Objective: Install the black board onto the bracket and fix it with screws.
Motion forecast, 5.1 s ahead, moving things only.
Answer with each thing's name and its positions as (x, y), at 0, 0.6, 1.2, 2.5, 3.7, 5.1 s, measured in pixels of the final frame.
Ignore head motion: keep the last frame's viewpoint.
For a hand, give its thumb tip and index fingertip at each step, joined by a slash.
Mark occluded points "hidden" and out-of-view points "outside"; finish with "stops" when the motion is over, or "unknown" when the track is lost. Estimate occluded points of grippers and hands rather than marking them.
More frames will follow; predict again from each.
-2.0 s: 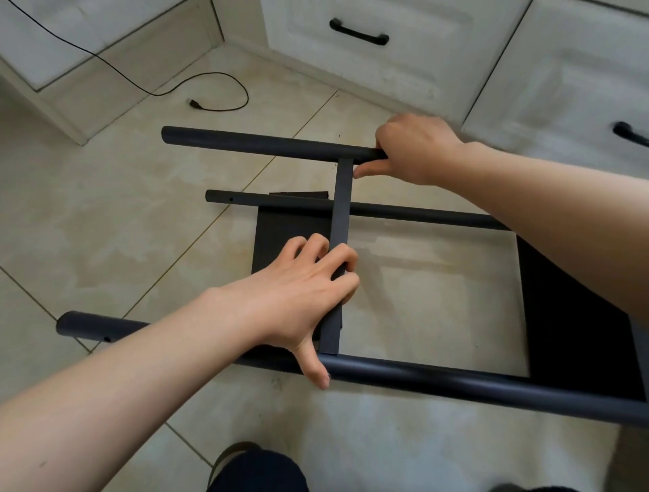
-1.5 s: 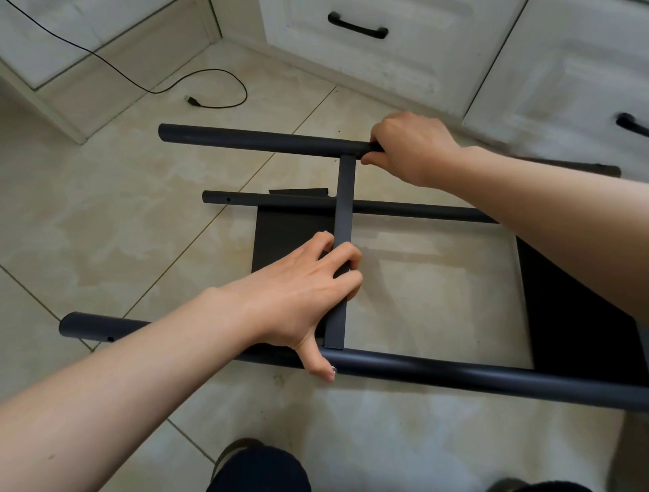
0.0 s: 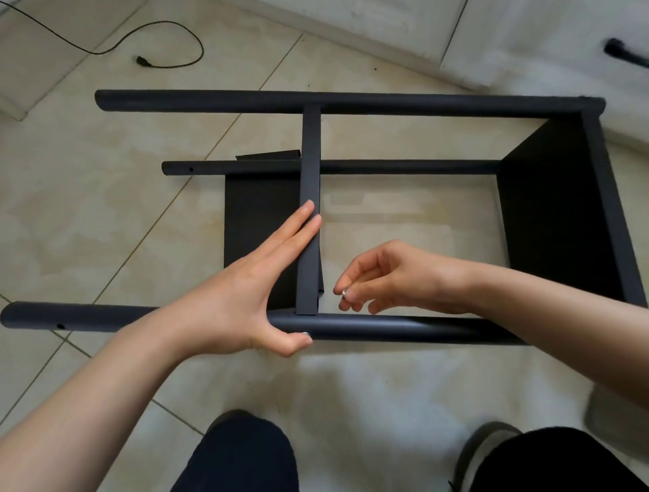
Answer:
right hand: (345, 299)/(339, 295) (314, 304)/(321, 312) (312, 305)/(304, 311) (311, 306)/(316, 314) (311, 304)/(317, 316) (306, 307)/(318, 315)

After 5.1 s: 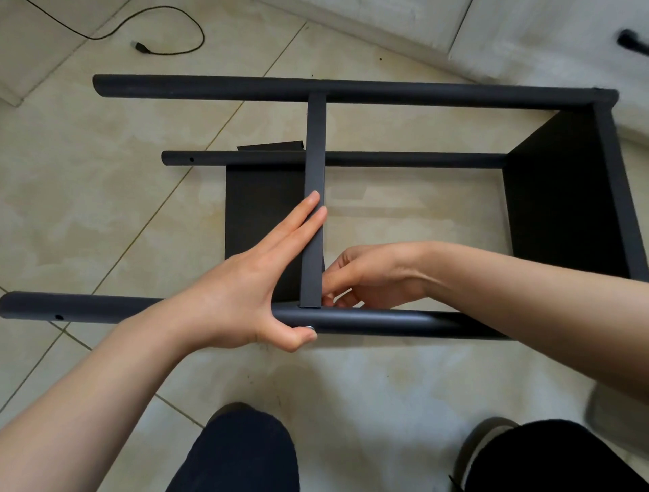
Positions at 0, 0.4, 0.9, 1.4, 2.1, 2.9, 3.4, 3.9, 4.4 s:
left hand: (314, 345)/(330, 206) (314, 344)/(331, 206) (314, 344)/(331, 206) (311, 342)/(328, 206) (313, 342)/(328, 205) (317, 342)/(328, 205) (290, 320)/(304, 293) (247, 310)/(250, 304) (261, 292)/(258, 278)
right hand: (309, 300)/(322, 308) (313, 300)/(323, 309) (314, 303)/(326, 312) (310, 303)/(318, 310) (313, 301)/(308, 309) (311, 300)/(309, 309) (349, 295)/(334, 297) (375, 320)/(351, 297) (391, 305)/(359, 285)

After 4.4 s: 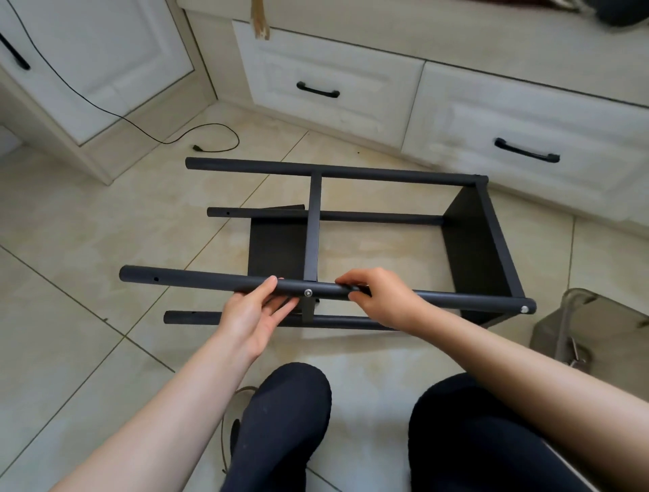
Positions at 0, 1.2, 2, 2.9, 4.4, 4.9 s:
black shelf rack with four poles: (313, 231) (417, 158) (512, 206) (555, 195) (524, 209) (512, 211)
left hand: (276, 283)/(274, 280) (387, 166)/(349, 134) (450, 242)/(419, 228) (384, 139)/(388, 119) (507, 273)/(576, 210) (509, 272)/(575, 217)
right hand: (354, 291)/(336, 282) (440, 272)/(433, 258) outside outside outside outside

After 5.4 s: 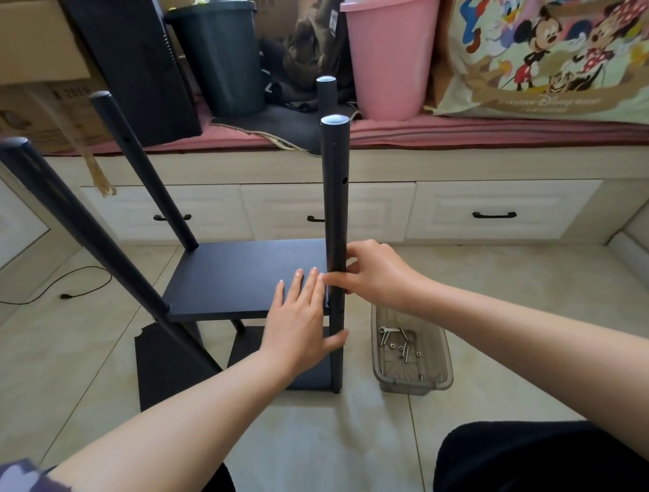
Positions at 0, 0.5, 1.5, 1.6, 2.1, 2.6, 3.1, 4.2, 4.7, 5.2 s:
long silver screw: hidden hidden hidden hidden hidden hidden (373, 333) (349, 318) stops
left hand: (346, 325)/(321, 270) (344, 309)/(324, 267) (342, 316)/(323, 291) (341, 316)/(323, 290) (338, 317)/(321, 287) (338, 317)/(321, 292) (333, 313)/(322, 277) (327, 325)/(323, 320) (330, 313)/(333, 310) (328, 308)/(335, 307)
right hand: (319, 273)/(326, 268) (351, 284)/(349, 271) (388, 377)/(391, 373) (386, 375)/(389, 371) (378, 377)/(381, 379) (383, 382)/(385, 382) (384, 340)/(386, 347) (355, 318)/(356, 325) (353, 319)/(357, 326) (349, 315)/(354, 323)

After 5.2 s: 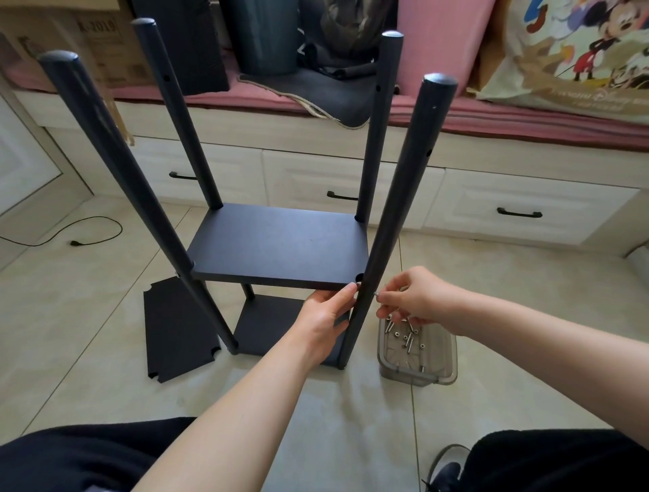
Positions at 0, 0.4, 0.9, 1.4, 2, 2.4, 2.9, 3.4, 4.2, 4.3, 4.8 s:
long silver screw: (375, 294) (371, 296) (373, 297) (370, 297) (369, 297) (368, 297) (372, 298) (372, 303) (360, 296) (358, 297) (355, 294)
left hand: (353, 285)/(358, 284) (353, 286)/(358, 287) (352, 287)/(359, 290) (351, 287)/(357, 290) (351, 286)/(359, 288) (352, 281)/(359, 285) (355, 282)/(361, 287) (352, 282)/(356, 288) (344, 281)/(348, 290) (344, 282)/(348, 291) (346, 291)/(353, 300)
right hand: (376, 293)/(380, 302) (368, 299)/(377, 299) (371, 305)/(375, 302) (369, 302)/(376, 306) (366, 298)/(380, 301) (370, 297)/(371, 305) (374, 299)/(375, 302) (376, 311)/(380, 311) (370, 315)/(360, 293) (367, 316)/(353, 291) (365, 312)/(357, 294)

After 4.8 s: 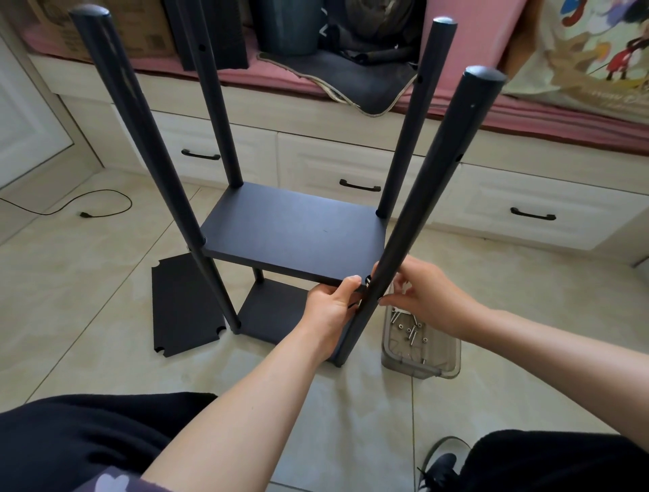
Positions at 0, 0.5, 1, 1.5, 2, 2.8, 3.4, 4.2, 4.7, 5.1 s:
black shelf rack with four poles: (296, 231) (295, 230) (293, 231) (291, 230) (290, 228) (292, 226) (295, 224) (322, 224) (321, 223) (313, 225)
small silver nut: hidden hidden hidden hidden hidden hidden hidden hidden (407, 313) (369, 291)
left hand: (359, 278)/(366, 288) (357, 275)/(366, 284) (354, 277)/(361, 286) (351, 285)/(344, 265) (375, 287)/(372, 260) (369, 291)/(359, 249) (370, 287)/(358, 259) (377, 279)/(364, 258) (380, 278)/(366, 258) (379, 282)/(372, 255)
right hand: (378, 300)/(372, 282) (375, 300)/(373, 280) (371, 296)/(371, 254) (373, 297)/(374, 232) (372, 254)/(366, 261) (364, 263)/(362, 275) (425, 319)/(421, 323) (407, 323)/(403, 326) (408, 317)/(407, 320) (374, 286)/(374, 289)

